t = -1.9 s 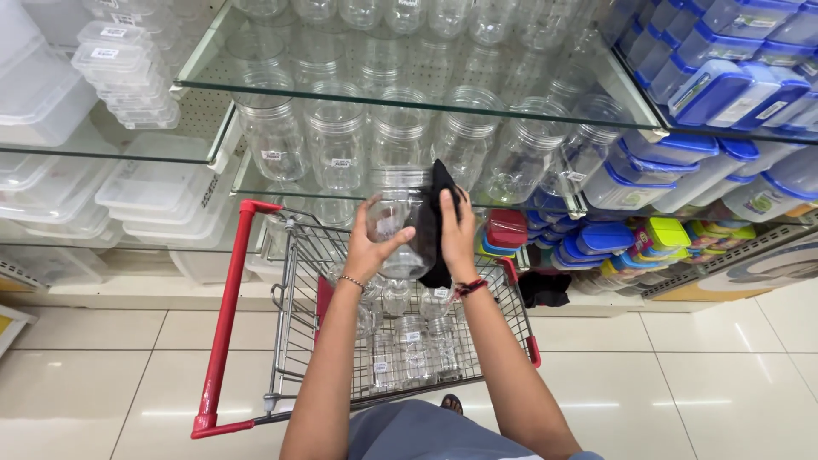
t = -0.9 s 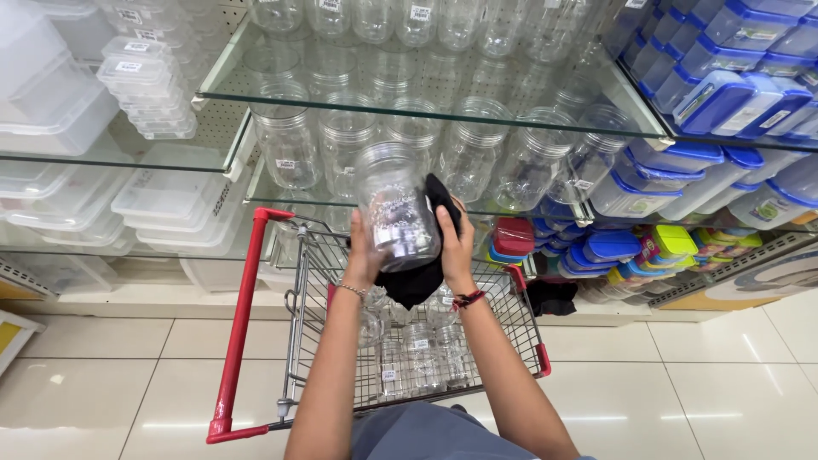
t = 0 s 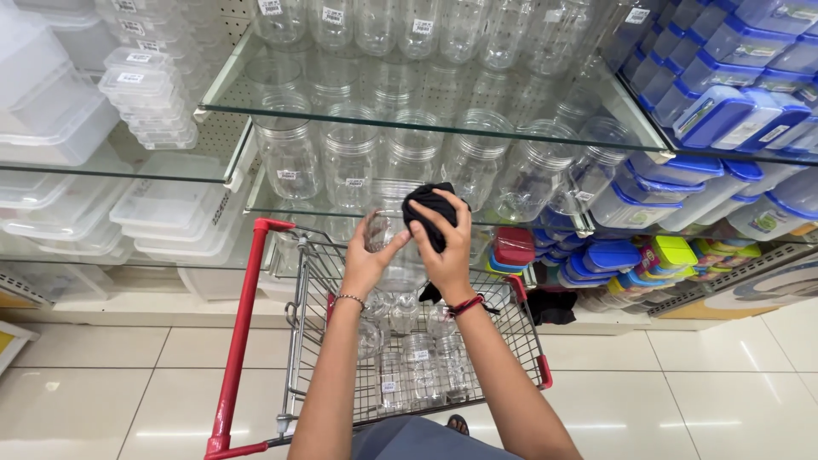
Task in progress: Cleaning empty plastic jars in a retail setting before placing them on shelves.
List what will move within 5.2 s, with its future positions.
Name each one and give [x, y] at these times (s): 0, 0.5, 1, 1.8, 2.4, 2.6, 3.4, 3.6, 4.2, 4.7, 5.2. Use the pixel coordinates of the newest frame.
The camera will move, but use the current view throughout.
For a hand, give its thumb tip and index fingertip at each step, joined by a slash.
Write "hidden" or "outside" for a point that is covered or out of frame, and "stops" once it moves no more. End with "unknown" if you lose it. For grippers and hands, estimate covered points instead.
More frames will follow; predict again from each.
clear plastic jar: [396, 236] [360, 221] [359, 226] [358, 236] [362, 242] [363, 242] [382, 235] [393, 144] [321, 33] [310, 19] [308, 16]
black cloth: [429, 220] [416, 239] [406, 272] [412, 278] [411, 288] [414, 288] [418, 336] stops
left hand: [406, 237]/[377, 210] [327, 229]/[377, 221] [321, 229]/[372, 225] [325, 238]/[362, 236] [336, 244]/[371, 248] [336, 243]/[365, 247] [352, 240]/[360, 228] [367, 166]/[357, 137] [327, 70]/[280, 27] [300, 73]/[276, 40] [302, 69]/[274, 41]
right hand: [413, 224]/[415, 204] [392, 262]/[388, 243] [387, 263]/[389, 248] [399, 262]/[402, 251] [390, 267]/[397, 256] [405, 256]/[412, 247] [390, 270]/[407, 224] [394, 211]/[425, 141] [333, 101]/[357, 30] [338, 76]/[349, 49] [337, 75]/[345, 45]

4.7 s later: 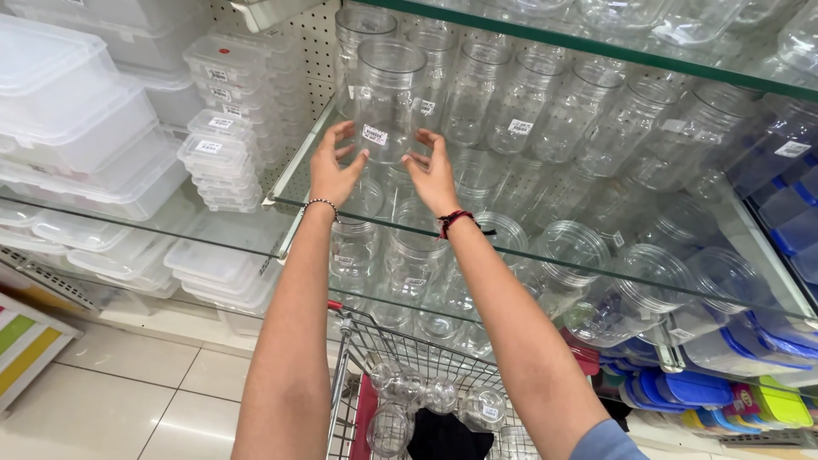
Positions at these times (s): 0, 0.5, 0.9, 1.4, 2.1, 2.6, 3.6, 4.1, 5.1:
clear plastic jar: [387, 102] [385, 101] [345, 103] [346, 100] [344, 96] [343, 133] stops
clear plastic jar: [389, 429] [389, 429] [389, 429] [389, 429] [389, 429] [389, 429] [403, 404] [410, 398] [436, 398]
black cloth: [449, 437] [449, 437] [449, 437] [449, 437] [449, 437] [449, 437] [457, 414] [457, 418] [463, 383]
left hand: [367, 154]/[348, 120] [369, 153]/[346, 122] [372, 148]/[306, 115] [372, 144]/[307, 114] [372, 145]/[303, 110] [374, 193]/[350, 157] [417, 435]/[388, 394] [424, 430]/[397, 387] [452, 411]/[420, 344]
right hand: [406, 158]/[422, 130] [405, 158]/[418, 127] [394, 171]/[382, 134] [395, 177]/[382, 134] [395, 173]/[382, 130] [409, 188]/[395, 153] [442, 443]/[448, 396] [458, 419]/[451, 403] [451, 402]/[453, 380]

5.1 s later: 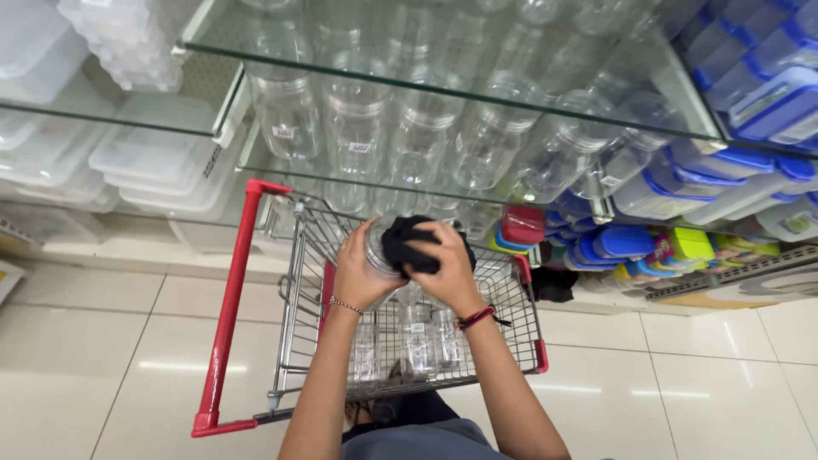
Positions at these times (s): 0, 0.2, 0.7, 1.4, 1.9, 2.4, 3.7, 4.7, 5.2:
clear plastic jar: [389, 250] [402, 266] [395, 260] [360, 266] [363, 262] [380, 268] [326, 233] [335, 233] [394, 283]
black cloth: [417, 244] [421, 238] [413, 235] [405, 272] [401, 263] [426, 267] [385, 240] [426, 279] [418, 274]
left hand: [410, 275]/[373, 217] [413, 288]/[384, 226] [421, 278]/[379, 216] [366, 240]/[343, 204] [379, 226]/[339, 211] [365, 216]/[350, 198] [289, 219]/[338, 208] [305, 222]/[317, 217] [405, 303]/[370, 238]
right hand: [407, 264]/[408, 244] [411, 247]/[413, 222] [399, 233]/[405, 210] [400, 220]/[399, 236] [396, 213]/[401, 214] [418, 214]/[406, 220] [374, 241]/[386, 212] [410, 249]/[416, 230] [397, 269]/[401, 249]

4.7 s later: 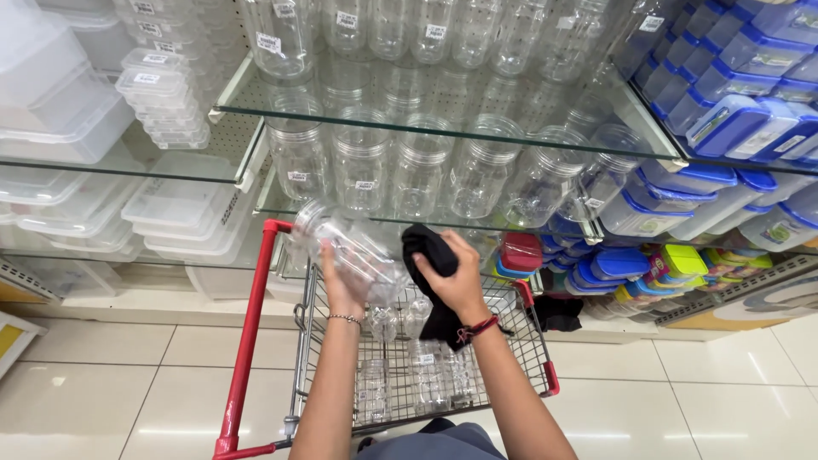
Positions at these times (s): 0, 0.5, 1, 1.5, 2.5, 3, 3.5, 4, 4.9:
clear plastic jar: [350, 253] [405, 289] [397, 284] [398, 279] [405, 284] [400, 287] [408, 326] [393, 324] [394, 49]
black cloth: [432, 271] [425, 271] [432, 270] [434, 268] [424, 273] [432, 299] [432, 318] [424, 358] [383, 339]
left hand: [323, 245]/[332, 244] [415, 313]/[381, 256] [410, 310]/[372, 257] [402, 306]/[371, 254] [412, 308]/[381, 252] [412, 317]/[377, 266] [417, 360]/[391, 310] [407, 329]/[369, 310] [370, 93]/[349, 62]
right hand: [417, 257]/[421, 241] [407, 278]/[409, 260] [418, 268]/[428, 254] [422, 263]/[433, 249] [407, 272]/[417, 256] [414, 283]/[425, 270] [421, 298]/[433, 292] [421, 344]/[411, 319] [392, 116]/[425, 57]

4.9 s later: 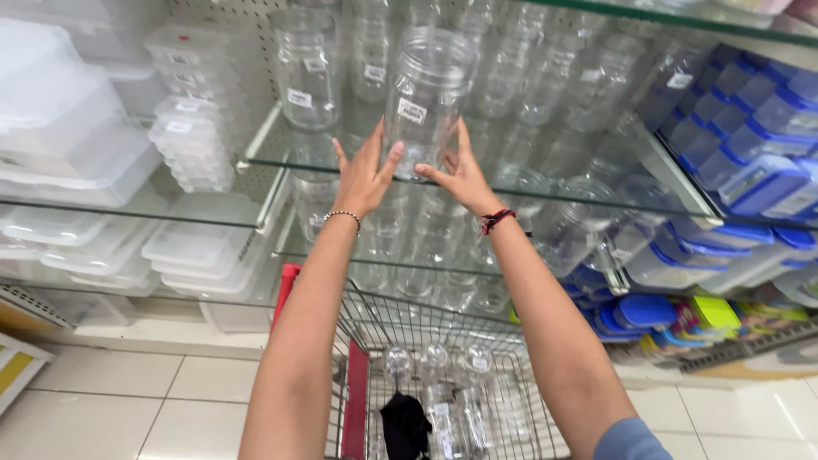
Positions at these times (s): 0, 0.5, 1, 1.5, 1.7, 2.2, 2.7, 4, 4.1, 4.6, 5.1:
clear plastic jar: [426, 105] [382, 68] [369, 60] [367, 53] [367, 53] [390, 104] stops
clear plastic jar: [445, 422] [445, 422] [445, 422] [445, 422] [445, 422] [445, 422] [445, 422] [445, 422] [445, 422] [430, 436] [430, 424]
black cloth: [405, 425] [405, 425] [405, 425] [405, 425] [405, 425] [405, 425] [405, 425] [444, 401] [446, 403] [448, 414] [463, 397]
left hand: [399, 148]/[379, 115] [382, 125]/[348, 96] [366, 124]/[345, 109] [367, 126]/[345, 105] [366, 125]/[343, 103] [362, 125]/[351, 118] [422, 297]/[413, 272] [423, 386]/[436, 391] [423, 391]/[429, 399] [439, 413]/[406, 427] [442, 413]/[409, 397]
right hand: [419, 169]/[455, 111] [400, 132]/[424, 97] [402, 133]/[407, 109] [409, 138]/[405, 110] [408, 137]/[405, 110] [421, 120]/[424, 103] [426, 294]/[418, 277] [438, 415]/[441, 404] [449, 403]/[457, 390] [452, 398]/[461, 397] [469, 388]/[470, 380]

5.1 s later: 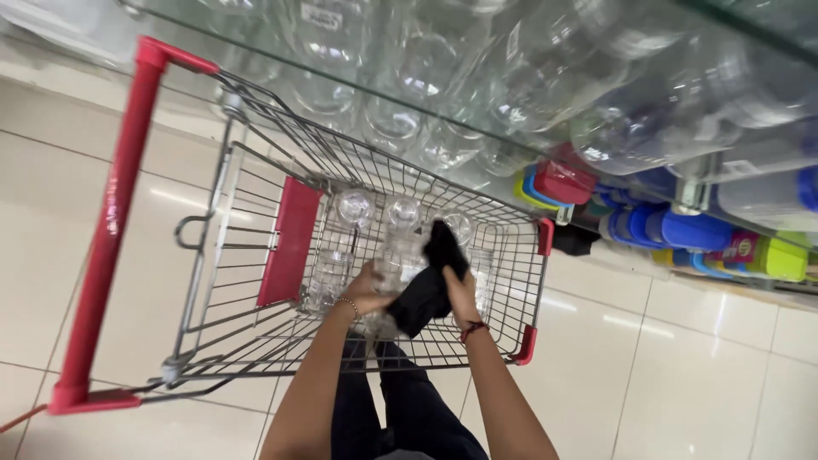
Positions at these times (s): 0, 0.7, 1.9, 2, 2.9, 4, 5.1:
clear plastic jar: [397, 275] [401, 193] [452, 181] [424, 171] [430, 159] [443, 125] [444, 142]
left hand: [402, 295]/[371, 265] [424, 274]/[374, 203] [478, 321]/[417, 240] [472, 310]/[388, 228] [471, 283]/[394, 207] [525, 262]/[431, 154] [538, 332]/[447, 160]
right hand: [441, 271]/[446, 260] [466, 263]/[492, 216] [567, 302]/[628, 253] [552, 306]/[616, 259] [579, 281]/[628, 231] [592, 231]/[653, 177] [592, 191]/[581, 183]

